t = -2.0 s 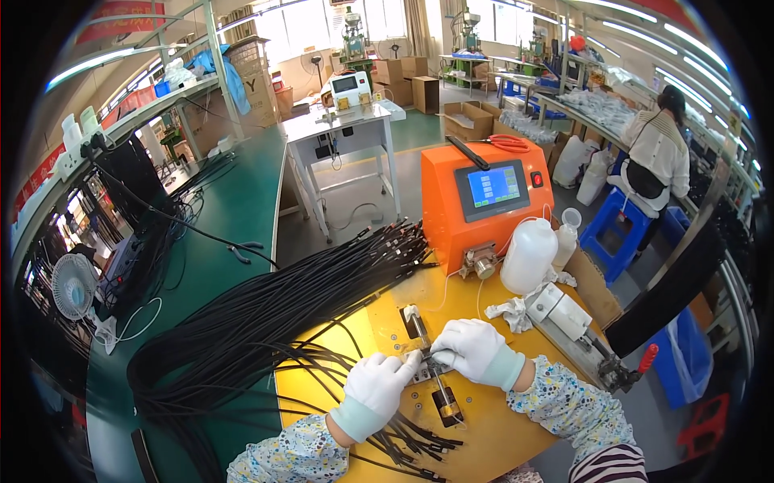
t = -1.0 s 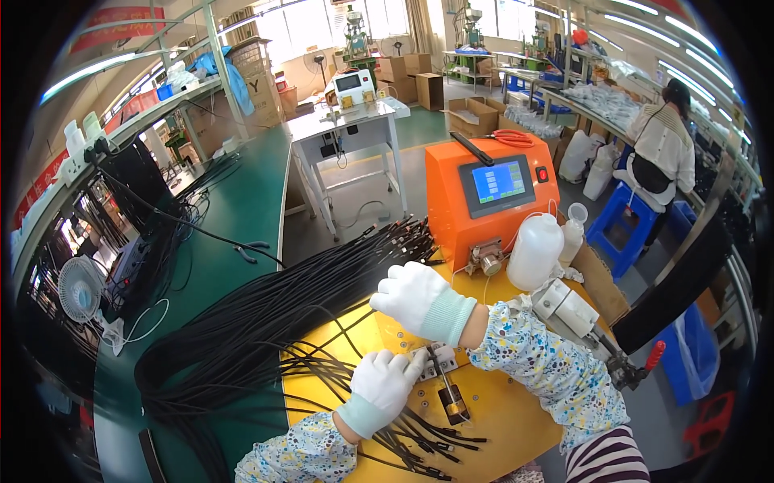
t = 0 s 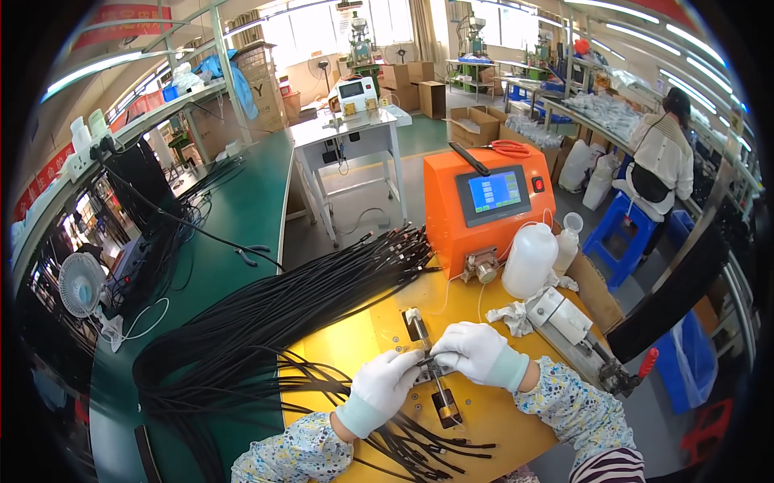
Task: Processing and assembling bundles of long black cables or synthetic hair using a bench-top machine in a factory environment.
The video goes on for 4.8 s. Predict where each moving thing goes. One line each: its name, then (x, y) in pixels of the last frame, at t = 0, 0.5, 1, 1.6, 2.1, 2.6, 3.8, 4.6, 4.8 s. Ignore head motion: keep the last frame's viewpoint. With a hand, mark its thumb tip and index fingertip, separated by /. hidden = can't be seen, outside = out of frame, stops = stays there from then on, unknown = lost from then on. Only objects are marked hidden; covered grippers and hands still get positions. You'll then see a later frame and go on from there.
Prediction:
long black cable: hidden hidden hidden (346, 344) (333, 337) (331, 335) (336, 329) (339, 320) (342, 319)
left hand: (415, 373)/(421, 357) (406, 378)/(417, 355) (405, 381)/(417, 353) (399, 372)/(403, 353) (429, 397)/(438, 382) (418, 375)/(414, 368) (404, 380)/(419, 357) (401, 369)/(405, 347) (401, 376)/(406, 357)
right hand: (436, 363)/(437, 357) (439, 358)/(439, 353) (413, 283)/(414, 284) (480, 323)/(474, 314) (444, 383)/(443, 376) (444, 362)/(442, 359) (399, 301)/(400, 298) (427, 305)/(417, 297) (430, 304)/(429, 297)

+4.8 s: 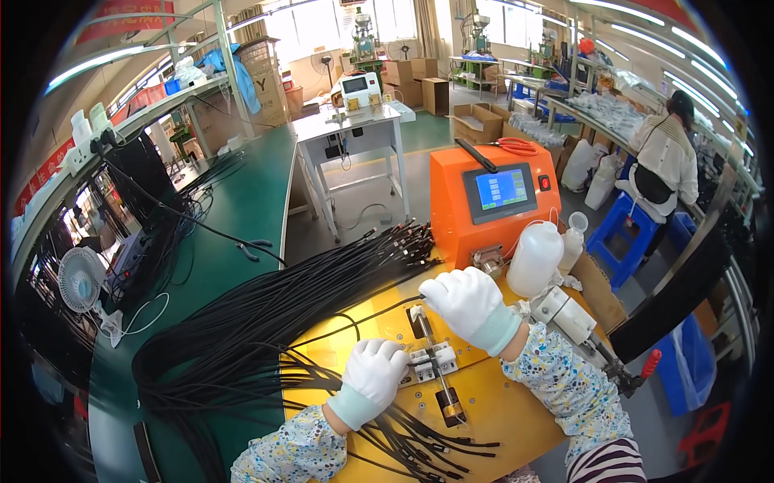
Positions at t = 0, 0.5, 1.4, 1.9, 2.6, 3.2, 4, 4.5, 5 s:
long black cable: (368, 318) (333, 354) (330, 355) (330, 354) (335, 352) hidden hidden hidden hidden
long black cable: hidden hidden hidden hidden (350, 328) (336, 337) (338, 342) (344, 339) hidden
left hand: (403, 374)/(409, 355) (421, 385)/(426, 372) (402, 379)/(420, 357) (406, 379)/(422, 357) (417, 407)/(434, 389) (406, 377)/(423, 355) (405, 380)/(419, 357) (410, 376)/(427, 356) (429, 371)/(437, 336)
right hand: (434, 302)/(433, 295) (433, 382)/(434, 374) (430, 288)/(435, 289) (434, 271)/(431, 264) (456, 348)/(455, 338) (442, 353)/(440, 349) (380, 277)/(379, 275) (387, 260)/(387, 257) (448, 363)/(440, 352)

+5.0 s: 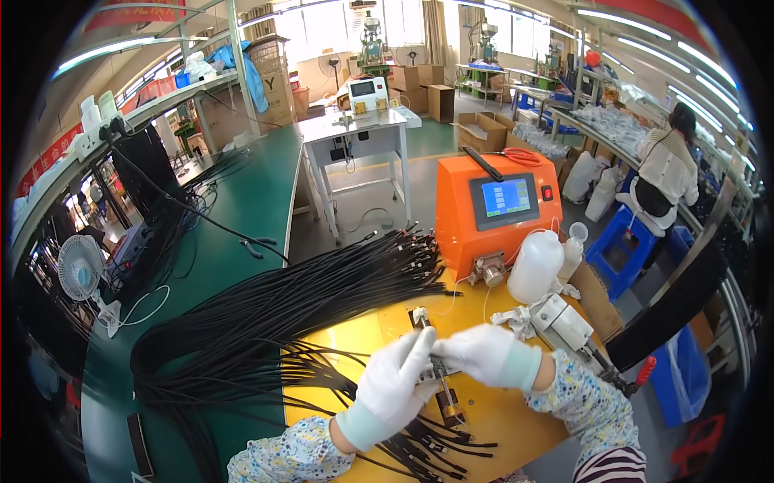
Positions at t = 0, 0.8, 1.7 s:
left hand: (430, 370)/(440, 336) (408, 376)/(425, 354) (406, 378)/(420, 355)
right hand: (448, 364)/(441, 353) (444, 359)/(445, 353) (405, 265)/(405, 265)

